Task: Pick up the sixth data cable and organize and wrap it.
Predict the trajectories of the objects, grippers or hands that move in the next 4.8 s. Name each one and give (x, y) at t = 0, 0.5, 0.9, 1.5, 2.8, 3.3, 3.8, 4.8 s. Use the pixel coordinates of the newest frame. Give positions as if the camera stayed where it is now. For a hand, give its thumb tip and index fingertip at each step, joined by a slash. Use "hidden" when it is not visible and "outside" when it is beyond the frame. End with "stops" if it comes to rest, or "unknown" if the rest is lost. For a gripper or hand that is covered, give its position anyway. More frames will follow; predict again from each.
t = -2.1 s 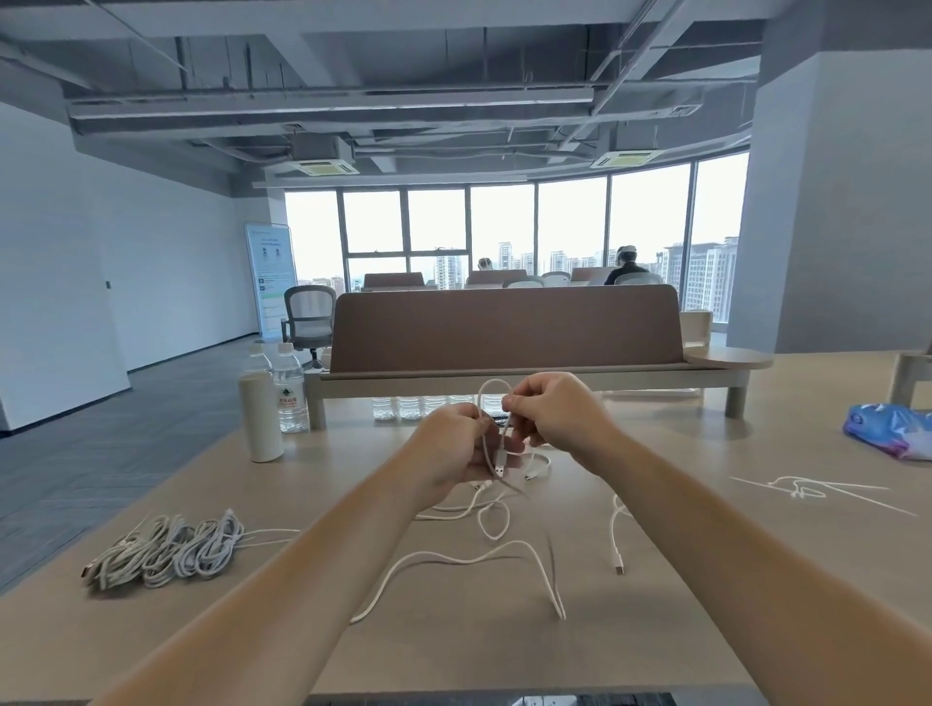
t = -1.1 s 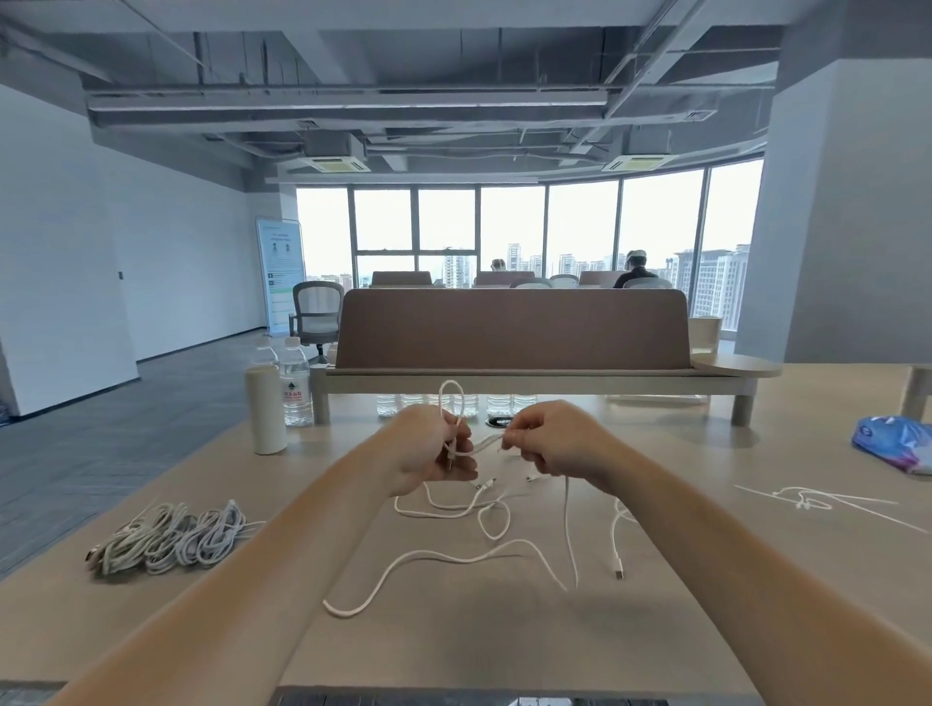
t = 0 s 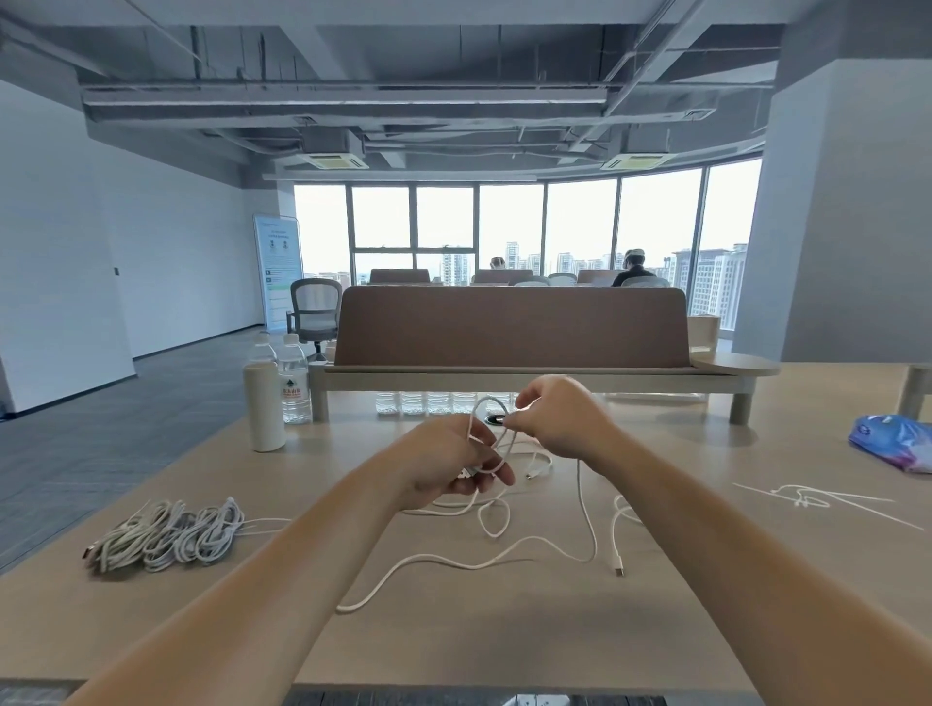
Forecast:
white data cable: (482, 451) (481, 456) (484, 459) (447, 443) (469, 458) (466, 464) (447, 442) (452, 450)
left hand: (487, 461)/(490, 446) (474, 403)/(497, 462) (478, 411)/(494, 457) (440, 395)/(457, 442) (471, 408)/(486, 457) (477, 431)/(495, 455) (440, 413)/(465, 435) (453, 407)/(470, 441)
right hand: (503, 418)/(508, 411) (504, 431)/(506, 435) (508, 435)/(512, 439) (525, 460)/(524, 467) (498, 443)/(468, 445) (474, 440)/(479, 441) (480, 457)/(478, 471) (490, 459)/(493, 468)

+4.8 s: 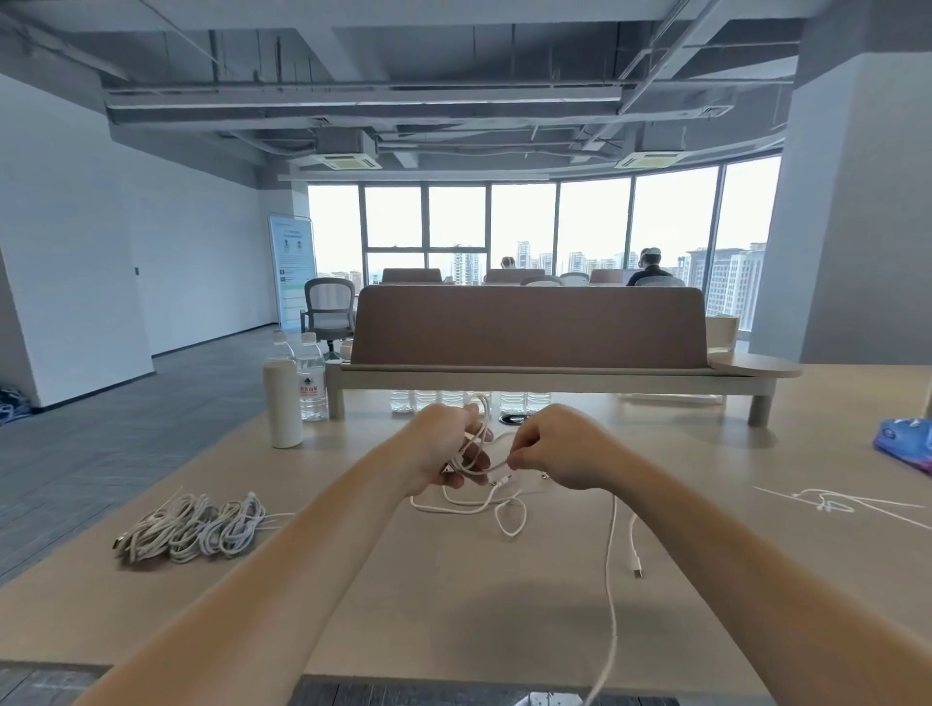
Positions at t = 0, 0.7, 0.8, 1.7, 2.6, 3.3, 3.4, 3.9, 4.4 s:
white data cable: (472, 448) (474, 440) (459, 436) (483, 457) (480, 458) (476, 458) (478, 461) (482, 456) (455, 430)
left hand: (472, 405)/(489, 440) (472, 393)/(493, 441) (455, 390)/(479, 435) (477, 413)/(502, 460) (476, 417)/(498, 462) (466, 416)/(487, 456) (469, 420)/(489, 462) (479, 410)/(501, 458) (443, 393)/(464, 425)
right hand: (509, 457)/(512, 467) (505, 452)/(522, 453) (529, 460)/(531, 461) (541, 422)/(533, 430) (521, 415)/(516, 428) (528, 414)/(519, 420) (518, 416)/(514, 421) (491, 436)/(495, 445) (486, 475)/(486, 470)

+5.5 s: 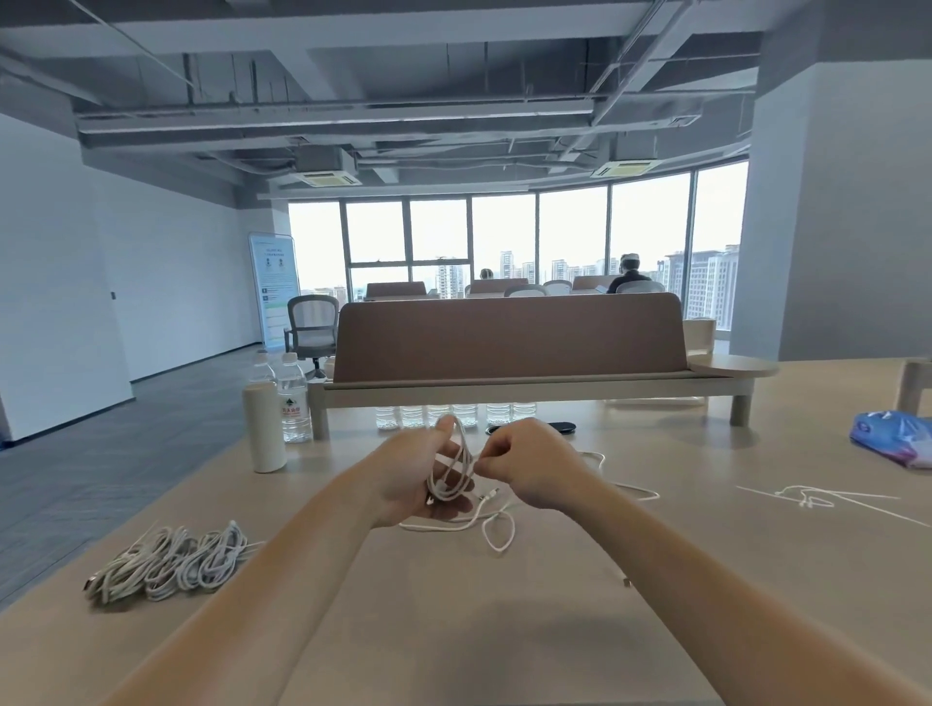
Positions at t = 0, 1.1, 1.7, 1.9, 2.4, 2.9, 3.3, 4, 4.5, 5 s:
white data cable: (451, 463) (446, 468) (458, 470) (461, 470) (455, 470) (453, 474) (437, 457) (462, 475) (466, 476) (474, 477)
left hand: (450, 416)/(468, 465) (444, 435)/(461, 471) (455, 432)/(471, 472) (456, 432)/(471, 471) (461, 439)/(479, 484) (466, 440)/(482, 469) (438, 431)/(451, 457) (467, 439)/(478, 477) (473, 441)/(486, 483) (483, 437)/(488, 484)
right hand: (473, 462)/(486, 477) (512, 455)/(510, 463) (503, 453)/(499, 448) (490, 445)/(492, 450) (458, 463)/(461, 462) (464, 478)/(468, 489) (488, 476)/(499, 480) (482, 462)/(494, 460) (494, 455)/(493, 455) (493, 458)/(505, 476)

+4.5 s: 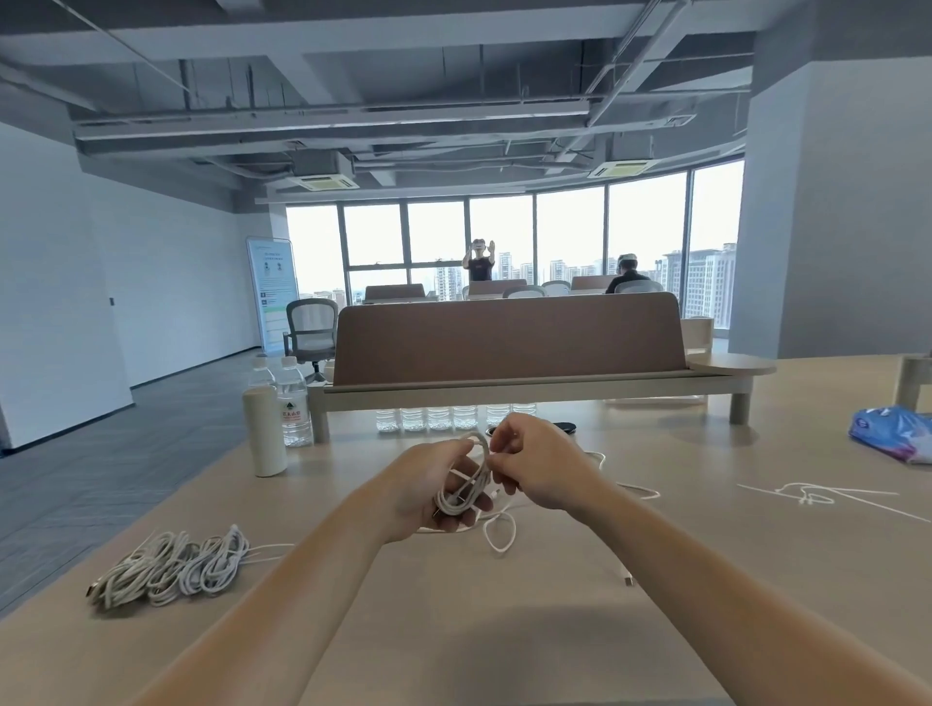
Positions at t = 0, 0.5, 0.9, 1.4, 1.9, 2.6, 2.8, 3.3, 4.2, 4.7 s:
white data cable: (466, 477) (474, 479) (518, 479) (625, 481) (724, 466) (733, 474) (726, 464) (622, 426) (464, 412) (452, 415)
white twist tie: hidden hidden hidden hidden hidden hidden (752, 471) (637, 433) (476, 423) (473, 426)
left hand: (472, 443)/(486, 485) (482, 439)/(488, 485) (517, 444)/(526, 480) (623, 449)/(634, 482) (715, 439)/(728, 468) (725, 447)/(733, 472) (718, 435)/(728, 463) (616, 397)/(626, 424) (455, 392)/(469, 415) (441, 394)/(456, 413)
right hand: (494, 457)/(492, 456) (493, 460)/(505, 477) (546, 474)/(558, 486) (648, 474)/(653, 479) (772, 461)/(772, 479) (792, 489)/(780, 488) (760, 472)/(756, 478) (647, 435)/(638, 435) (486, 426)/(480, 435) (492, 415)/(491, 422)

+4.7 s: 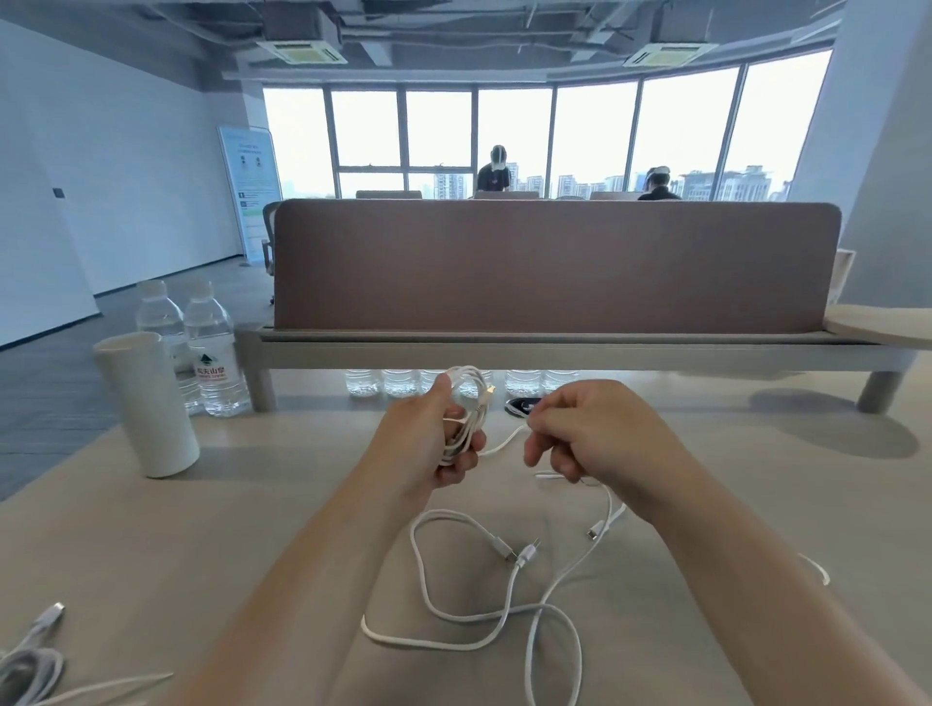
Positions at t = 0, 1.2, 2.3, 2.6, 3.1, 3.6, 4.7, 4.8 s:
white data cable: (465, 415) (504, 431) (489, 418) (479, 410) (487, 417) (496, 426) stops
white twist tie: (504, 443) (516, 426) (456, 395) (448, 394) (450, 394) (521, 415) (522, 420) (526, 425)
left hand: (446, 374)/(472, 413) (493, 388)/(523, 414) (478, 384)/(505, 407) (470, 378)/(495, 407) (476, 386)/(497, 415) (500, 407)/(511, 442) (491, 412)/(499, 449) (494, 414)/(504, 449)
right hand: (543, 424)/(539, 437) (525, 445)/(519, 461) (496, 449)/(505, 454) (512, 449)/(511, 453) (508, 443)/(514, 453) (507, 441)/(513, 456) (527, 413)/(537, 433) (533, 419)/(538, 435)

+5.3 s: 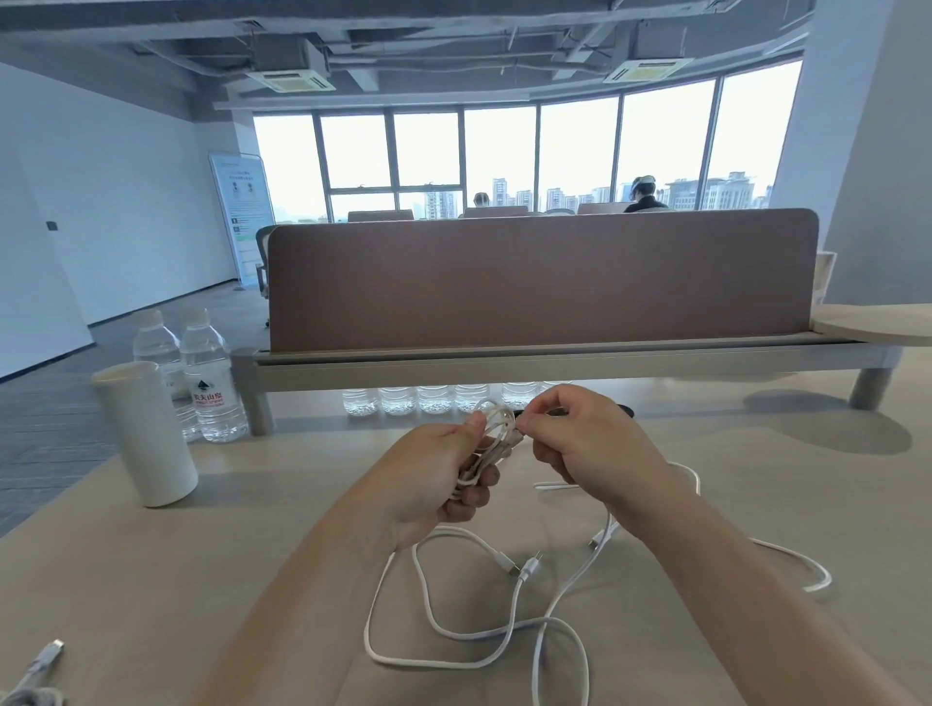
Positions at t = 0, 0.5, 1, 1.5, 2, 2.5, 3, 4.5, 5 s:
white data cable: (488, 443) (488, 444) (486, 446) (471, 442) (477, 432) (500, 450) (545, 514) (488, 448) (489, 437)
white twist tie: (511, 424) (509, 428) (503, 436) (493, 442) (488, 443) (513, 449) (548, 447) (467, 409) (456, 400)
left hand: (482, 413)/(501, 458) (485, 416)/(507, 454) (487, 415)/(508, 459) (470, 417)/(480, 445) (467, 415)/(484, 437) (484, 436)/(507, 453) (532, 508)/(570, 487) (489, 449)/(494, 460) (474, 436)/(497, 445)
right hand: (520, 416)/(524, 428) (523, 423)/(516, 446) (511, 436)/(514, 450) (478, 455)/(500, 472) (501, 458)/(494, 479) (517, 484)/(509, 505) (562, 525)/(555, 523) (494, 440)/(500, 441) (514, 434)/(526, 447)

